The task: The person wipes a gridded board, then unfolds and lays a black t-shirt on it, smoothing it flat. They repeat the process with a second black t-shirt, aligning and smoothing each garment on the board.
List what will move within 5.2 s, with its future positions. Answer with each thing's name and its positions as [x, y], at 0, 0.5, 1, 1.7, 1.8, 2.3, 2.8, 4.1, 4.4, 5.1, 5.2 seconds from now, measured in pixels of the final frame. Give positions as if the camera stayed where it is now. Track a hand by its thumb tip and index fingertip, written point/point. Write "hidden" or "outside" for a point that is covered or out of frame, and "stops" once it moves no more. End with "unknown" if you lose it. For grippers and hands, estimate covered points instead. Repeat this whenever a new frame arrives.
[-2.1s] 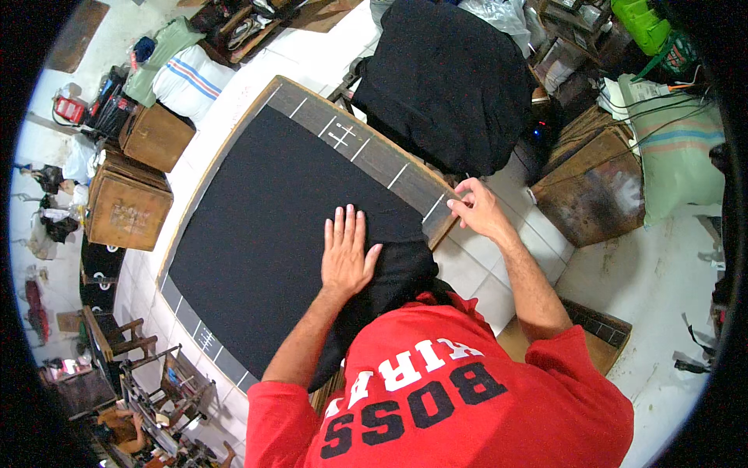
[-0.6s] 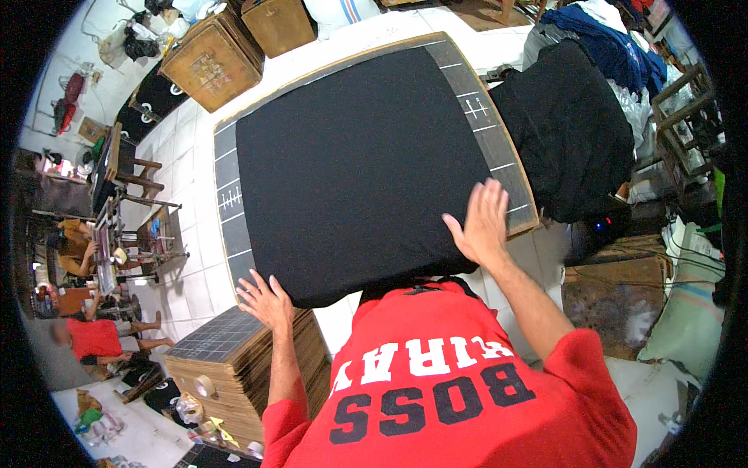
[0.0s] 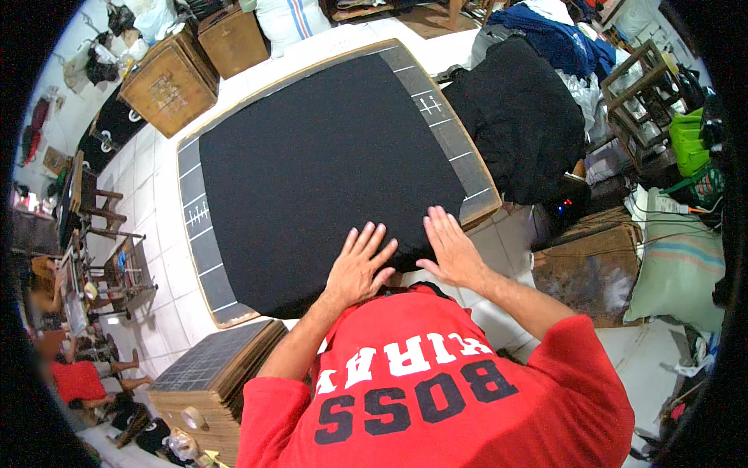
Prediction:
black gridded board with wooden edge: [210, 358] [210, 358] [210, 358] [210, 358] [210, 358] [208, 363] [204, 364] [50, 280] [49, 235] [265, 165] [279, 173]
left hand: [392, 270]/[393, 241] [361, 305]/[364, 281] [277, 316]/[274, 295] [221, 296]/[222, 293] [224, 296]/[230, 294] [244, 367]/[228, 379] [244, 370]/[238, 373] unknown
right hand: [419, 259]/[429, 218] [403, 276]/[404, 233] [380, 262]/[418, 237] [506, 173]/[534, 178] [496, 177]/[513, 176] [508, 147]/[526, 148] [435, 158]/[455, 142] [127, 146]/[129, 90] [181, 103]/[195, 65] [372, 218]/[365, 206] [423, 199]/[405, 190]

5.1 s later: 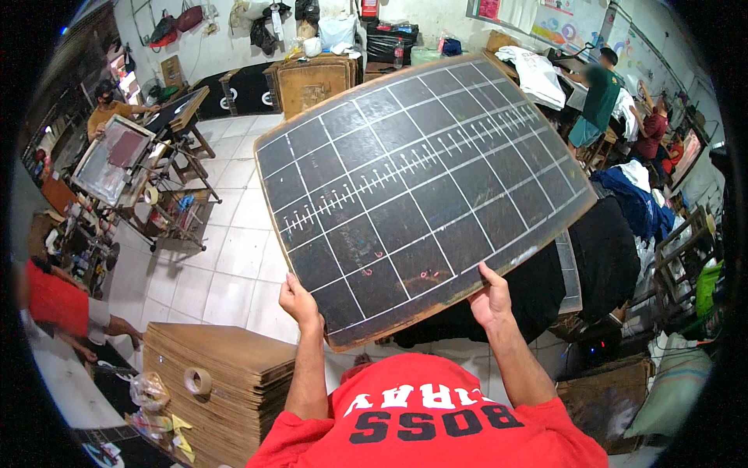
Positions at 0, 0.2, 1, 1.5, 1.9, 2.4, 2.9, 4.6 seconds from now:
black gridded board with wooden edge: [415, 187] [422, 195] [441, 196] stops
left hand: [289, 274]/[304, 282] [285, 268]/[297, 279] [275, 239]/[277, 253] [295, 239]/[281, 236] [293, 237]/[285, 231] [295, 244]/[286, 239] stops
right hand: [485, 261]/[480, 253] [524, 262]/[509, 255] [571, 286]/[579, 283] [561, 289]/[567, 294] [558, 296]/[563, 299] [558, 294]/[563, 300] [547, 268]/[561, 265] [550, 248]/[553, 247]

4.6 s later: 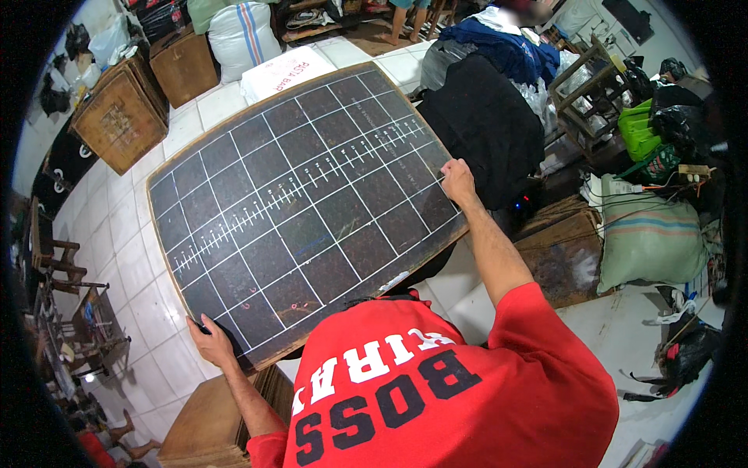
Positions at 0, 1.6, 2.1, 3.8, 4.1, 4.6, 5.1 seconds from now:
black gridded board with wooden edge: [306, 211] [303, 207] [302, 209] [328, 192] stops
right hand: [444, 167]/[447, 163] [443, 158]/[444, 158] [456, 153]/[457, 154] [451, 292]/[449, 294] [462, 270]/[462, 275] [513, 265]/[510, 269] [480, 248]/[479, 252]

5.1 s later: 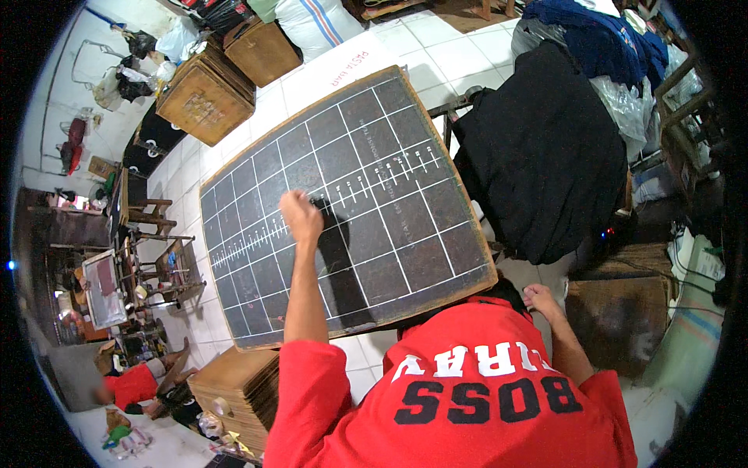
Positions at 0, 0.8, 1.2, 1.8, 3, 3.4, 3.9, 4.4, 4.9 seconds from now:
black t-shirt panel: [540, 152] [540, 152] [540, 152] [540, 152] [568, 167] [493, 273] [473, 416] [378, 457] [334, 421]
left hand: [301, 198]/[299, 197] [436, 378]/[438, 379] [439, 359]/[440, 357] [392, 379]/[392, 372] [425, 358]/[426, 354] [501, 389]/[485, 391] [442, 417]/[435, 414] outside [314, 452]/[317, 450]
right hand: [524, 291]/[524, 294] [543, 269]/[537, 271] [557, 248]/[551, 241] [554, 254]/[552, 251] [659, 106]/[652, 91] [529, 415]/[510, 417] [509, 407]/[491, 415] [410, 439]/[403, 448] [381, 383]/[383, 375]

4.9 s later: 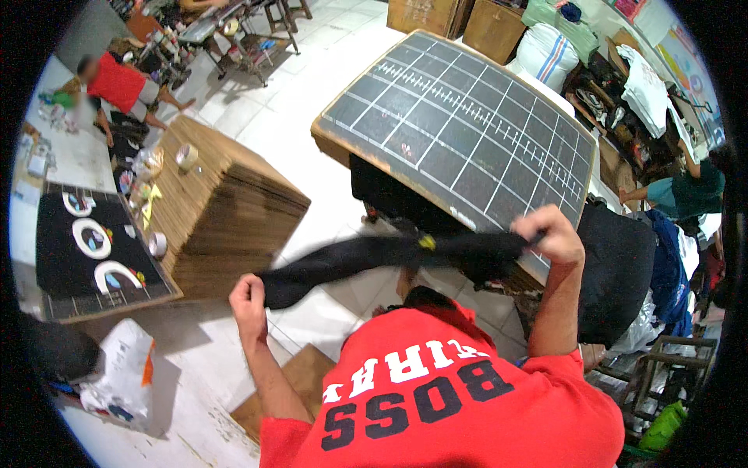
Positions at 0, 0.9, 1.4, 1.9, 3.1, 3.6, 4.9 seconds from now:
black t-shirt panel: [397, 254] [397, 186] [384, 181] [407, 115] [403, 147] [406, 156] [395, 129]
left hand: [257, 277]/[261, 279] [307, 159]/[304, 160] [302, 155]/[302, 161] [320, 44]/[326, 50] [306, 112]/[309, 118] [306, 127]/[306, 125] [285, 66]/[283, 78]
right hand: [538, 243]/[532, 243] [491, 177]/[497, 174] [464, 181]/[479, 178] [525, 80]/[539, 88] [473, 202]/[479, 212] [507, 217]/[496, 225] [534, 197]/[524, 207]

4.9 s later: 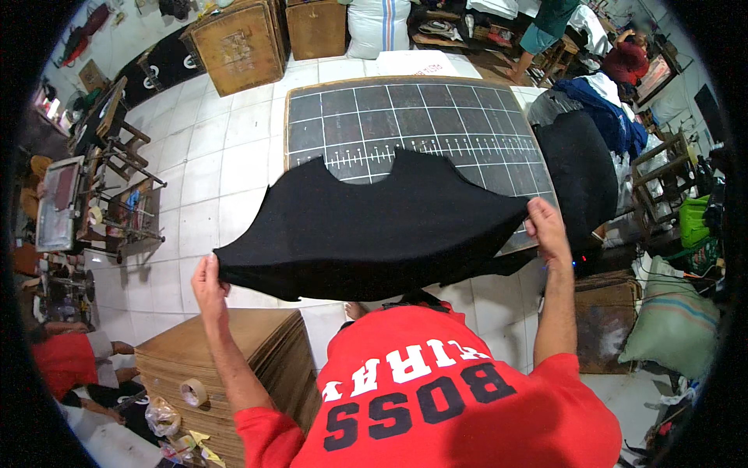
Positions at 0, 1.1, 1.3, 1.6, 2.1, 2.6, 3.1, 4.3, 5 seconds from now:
black t-shirt panel: [374, 228] [445, 12] outside [393, 58] [407, 106] [415, 122] [417, 133] [420, 148] [430, 154]
left hand: [209, 253]/[220, 267] outside outside [297, 83]/[305, 89] [305, 125]/[313, 132] [308, 170]/[316, 177] [311, 200]/[318, 209] [310, 234]/[317, 241] [304, 236]/[309, 244]
right hand: [532, 200]/[527, 210] [578, 12]/[569, 6] [568, 25]/[556, 18] [507, 80]/[499, 84] [517, 117]/[511, 124] [525, 149]/[520, 158] [530, 170]/[524, 179] [532, 195]/[531, 205] [532, 204]/[529, 210]

